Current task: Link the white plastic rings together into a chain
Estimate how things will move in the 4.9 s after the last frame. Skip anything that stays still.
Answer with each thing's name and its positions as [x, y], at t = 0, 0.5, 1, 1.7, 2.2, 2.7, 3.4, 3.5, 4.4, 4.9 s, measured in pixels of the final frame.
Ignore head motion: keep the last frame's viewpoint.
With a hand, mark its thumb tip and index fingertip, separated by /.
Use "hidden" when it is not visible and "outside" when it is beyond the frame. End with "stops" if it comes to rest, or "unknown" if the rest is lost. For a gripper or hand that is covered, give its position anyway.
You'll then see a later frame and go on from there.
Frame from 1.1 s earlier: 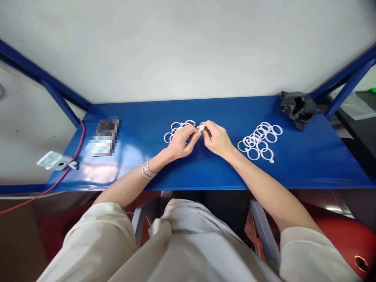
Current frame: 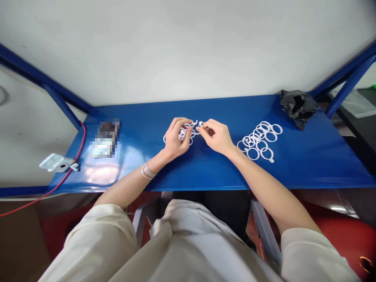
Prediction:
white plastic ring: [200, 126] [199, 130] [201, 132] [203, 137] [204, 136] [245, 137] hidden hidden hidden hidden
white plastic ring: hidden hidden hidden hidden hidden hidden [206, 137] [206, 137] [204, 138] [199, 133]
left hand: [191, 127]/[193, 125] [196, 132]/[195, 130] [193, 129]/[193, 131] [192, 130]/[195, 135] [198, 133]/[198, 133] [187, 132]/[190, 130] [206, 143]/[208, 139] [206, 143]/[208, 141] [203, 141]/[196, 149] [199, 131]/[199, 140]
right hand: [196, 128]/[202, 135] [195, 135]/[203, 140] [193, 135]/[195, 129] [198, 135]/[205, 139] [193, 136]/[198, 137] [250, 138]/[241, 135] [204, 136]/[206, 129] [203, 136]/[206, 129] [199, 123]/[211, 141] [194, 137]/[194, 131]

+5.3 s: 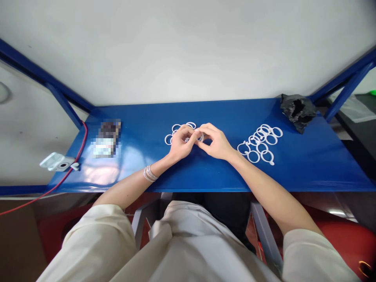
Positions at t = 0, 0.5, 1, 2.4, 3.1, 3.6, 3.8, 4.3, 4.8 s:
white plastic ring: [200, 136] [204, 136] [197, 142] [203, 152] stops
left hand: [199, 131]/[196, 137] [198, 132]/[197, 137] [195, 130]/[193, 135] [197, 133]/[198, 133] [196, 136]/[204, 134] [195, 135]/[203, 133] [197, 131]/[202, 131] [201, 134]/[197, 141] [197, 131]/[196, 131]
right hand: [195, 141]/[192, 134] [200, 131]/[205, 141] [190, 143]/[190, 142] [198, 134]/[203, 133] [199, 136]/[204, 144] [197, 132]/[202, 145] [198, 131]/[202, 135] [201, 130]/[213, 139] [201, 135]/[205, 145]

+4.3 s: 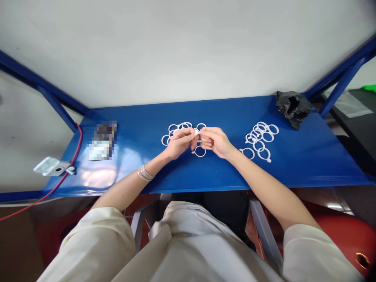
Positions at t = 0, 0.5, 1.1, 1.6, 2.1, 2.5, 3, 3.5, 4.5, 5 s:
white plastic ring: [197, 134] [196, 132] [197, 133] [211, 134] [194, 141] [197, 142] [197, 142] [197, 142] [197, 142] hidden
white plastic ring: hidden hidden hidden hidden hidden [251, 136] [236, 121] [202, 134] [201, 131] [199, 127]
left hand: [197, 133]/[194, 140] [193, 131]/[193, 130] [196, 132]/[193, 136] [193, 131]/[192, 136] [190, 128]/[189, 133] [192, 131]/[191, 135] [194, 133]/[193, 136] [200, 134]/[199, 136] [200, 132]/[198, 141] [198, 135]/[200, 139]
right hand: [197, 129]/[209, 138] [197, 134]/[202, 144] [195, 136]/[200, 137] [204, 130]/[213, 140] [187, 144]/[187, 138] [254, 136]/[244, 134] [239, 118]/[231, 119] [202, 132]/[204, 137] [199, 128]/[202, 134] [197, 128]/[191, 129]

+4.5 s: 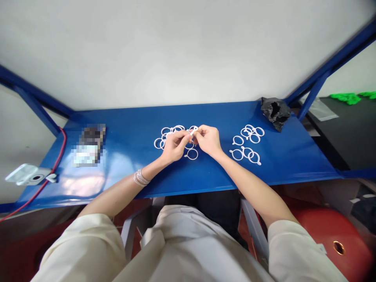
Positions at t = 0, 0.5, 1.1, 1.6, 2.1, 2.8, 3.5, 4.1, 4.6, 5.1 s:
white plastic ring: [193, 134] [191, 130] [202, 132] [207, 130] [187, 137] hidden hidden hidden hidden hidden
white plastic ring: [238, 140] [238, 140] [238, 140] [238, 140] [238, 140] [201, 143] [193, 141] [196, 137] [202, 139] [193, 145]
left hand: [192, 134]/[190, 143] [190, 138]/[192, 141] [191, 138]/[185, 141] [191, 139]/[186, 141] [187, 139]/[185, 139] [196, 145]/[196, 138] [191, 139]/[189, 148] [189, 136]/[189, 137] stops
right hand: [191, 130]/[194, 137] [189, 131]/[183, 131] [199, 121]/[195, 133] [199, 118]/[204, 136] [192, 137]/[187, 135] [200, 145]/[199, 147] [193, 145]/[195, 140] [189, 141]/[188, 136] [193, 134]/[203, 144] [183, 148]/[183, 128]

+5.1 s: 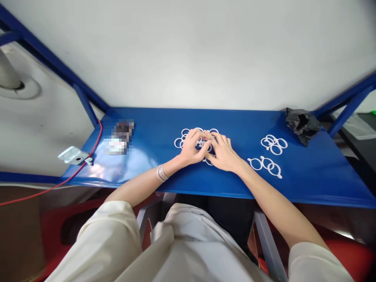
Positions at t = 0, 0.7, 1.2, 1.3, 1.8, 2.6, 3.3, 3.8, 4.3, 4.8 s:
white plastic ring: [211, 149] [219, 160] stops
white plastic ring: [256, 164] [252, 160] [208, 138] [209, 137] [217, 140] [209, 139] [222, 142] [235, 163] stops
white plastic ring: hidden hidden hidden hidden [268, 142] [268, 142] [268, 142] [268, 142] [255, 134] [213, 139]
left hand: [208, 141]/[207, 140] [210, 140]/[209, 140] [212, 138]/[211, 136] [211, 136]/[209, 137] [208, 135]/[204, 137] [210, 138]/[210, 139] [202, 130]/[201, 135] [204, 134]/[202, 137] [210, 141]/[208, 142] [211, 140]/[209, 141]
right hand: [201, 150]/[203, 131] [250, 161]/[248, 158] [209, 140]/[209, 136] [209, 138]/[210, 134] [215, 131]/[218, 138] [210, 138]/[205, 133] [213, 136]/[222, 147] [228, 128]/[222, 127] [248, 137]/[250, 138] [209, 135]/[214, 138]

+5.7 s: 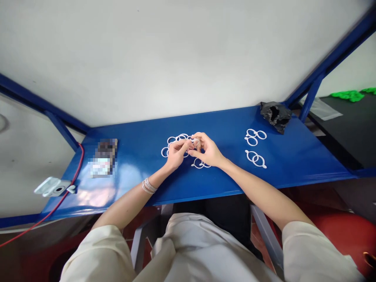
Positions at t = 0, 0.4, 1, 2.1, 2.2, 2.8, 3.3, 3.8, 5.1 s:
white plastic ring: [193, 143] [195, 145] [211, 138] [212, 156] stops
white plastic ring: [252, 141] [252, 141] [252, 141] [211, 143] [198, 146] [196, 145] [202, 140] [206, 143] [209, 150]
white plastic ring: [251, 132] [251, 132] [251, 132] [251, 132] [251, 132] [251, 132] [251, 132] [251, 132] [212, 135]
left hand: [192, 141]/[192, 151] [190, 140]/[193, 149] [191, 142]/[192, 149] [198, 148]/[197, 144] [199, 149]/[197, 147] [196, 146]/[194, 151] [197, 146]/[193, 144] [197, 147]/[194, 145] [197, 147]/[196, 140]
right hand: [187, 151]/[192, 142] [192, 147]/[190, 142] [200, 133]/[207, 144] [214, 142]/[215, 145] [200, 147]/[204, 149] [194, 143]/[201, 150] [201, 132]/[202, 137] [199, 140]/[203, 147] [213, 138]/[211, 130]

